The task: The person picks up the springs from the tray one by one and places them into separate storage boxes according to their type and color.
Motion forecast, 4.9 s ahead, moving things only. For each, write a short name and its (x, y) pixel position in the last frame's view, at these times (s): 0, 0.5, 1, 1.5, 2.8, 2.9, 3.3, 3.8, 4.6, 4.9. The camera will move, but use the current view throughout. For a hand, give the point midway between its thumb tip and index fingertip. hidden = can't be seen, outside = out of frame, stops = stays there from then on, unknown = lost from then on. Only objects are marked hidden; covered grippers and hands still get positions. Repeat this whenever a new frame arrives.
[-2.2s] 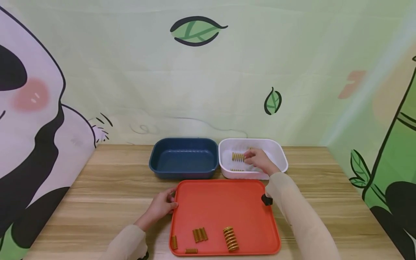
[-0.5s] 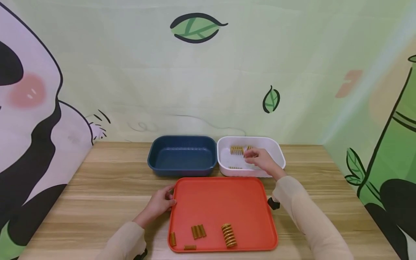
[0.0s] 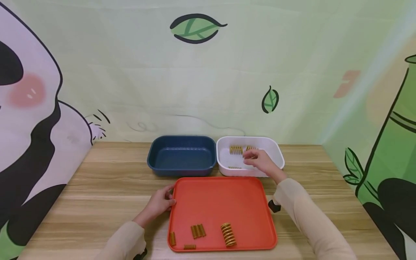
right hand: (238, 156) (235, 159) (233, 164) (231, 171) (226, 191) (226, 193) (222, 201) (219, 207) (219, 213) (221, 215)

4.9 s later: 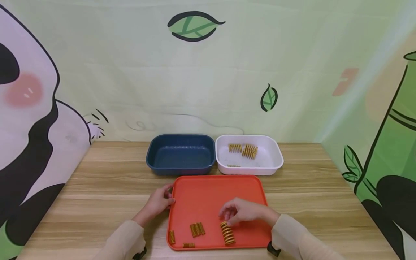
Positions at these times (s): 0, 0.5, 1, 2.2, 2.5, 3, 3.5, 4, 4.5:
large gold spring: (228, 233) (228, 233) (228, 233) (226, 225) (227, 223) (227, 219) (227, 211) (227, 202) (228, 194)
right hand: (220, 213) (222, 216) (224, 221) (226, 214) (226, 212) (227, 209) (227, 202) (226, 194) (228, 187)

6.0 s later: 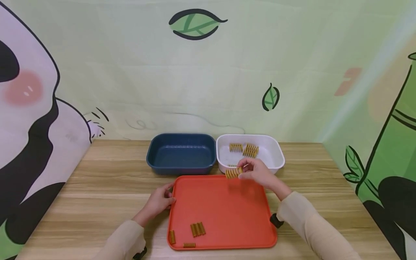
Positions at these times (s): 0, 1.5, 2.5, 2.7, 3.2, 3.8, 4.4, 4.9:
large gold spring: (234, 173) (235, 160) (235, 158) (236, 157) (236, 156) (237, 156) stops
right hand: (233, 169) (235, 158) (234, 155) (235, 154) (234, 153) (235, 152) (238, 153) (239, 153)

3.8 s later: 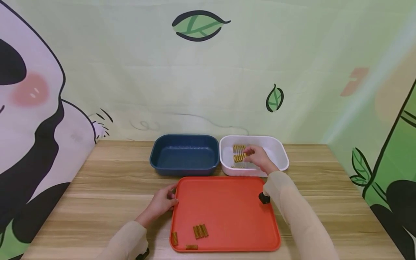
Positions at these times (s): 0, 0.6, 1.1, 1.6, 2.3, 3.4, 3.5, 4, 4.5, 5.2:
right hand: (238, 153) (241, 154) (242, 155) (243, 158) (242, 156) (243, 156) (243, 156) (239, 156) (235, 158) (228, 168)

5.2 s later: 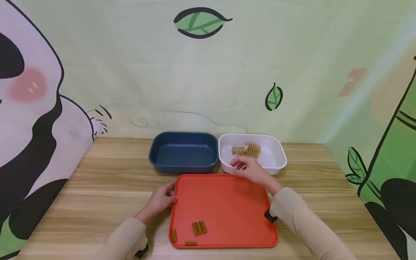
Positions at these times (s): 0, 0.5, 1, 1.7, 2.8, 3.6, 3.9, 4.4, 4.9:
right hand: (227, 166) (223, 173) (220, 180) (216, 187) (205, 202) (201, 211) (201, 213) (201, 215) (199, 217)

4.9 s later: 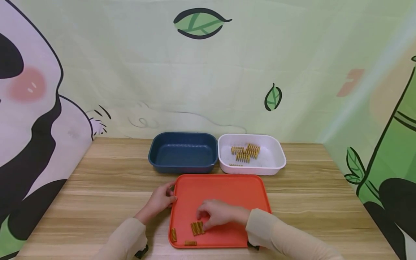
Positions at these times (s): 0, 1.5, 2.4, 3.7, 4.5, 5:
small gold spring: (202, 227) (205, 223) (205, 215) (202, 193) (200, 178) (201, 171)
right hand: (199, 217) (204, 216) (204, 209) (201, 189) (200, 175) (200, 168)

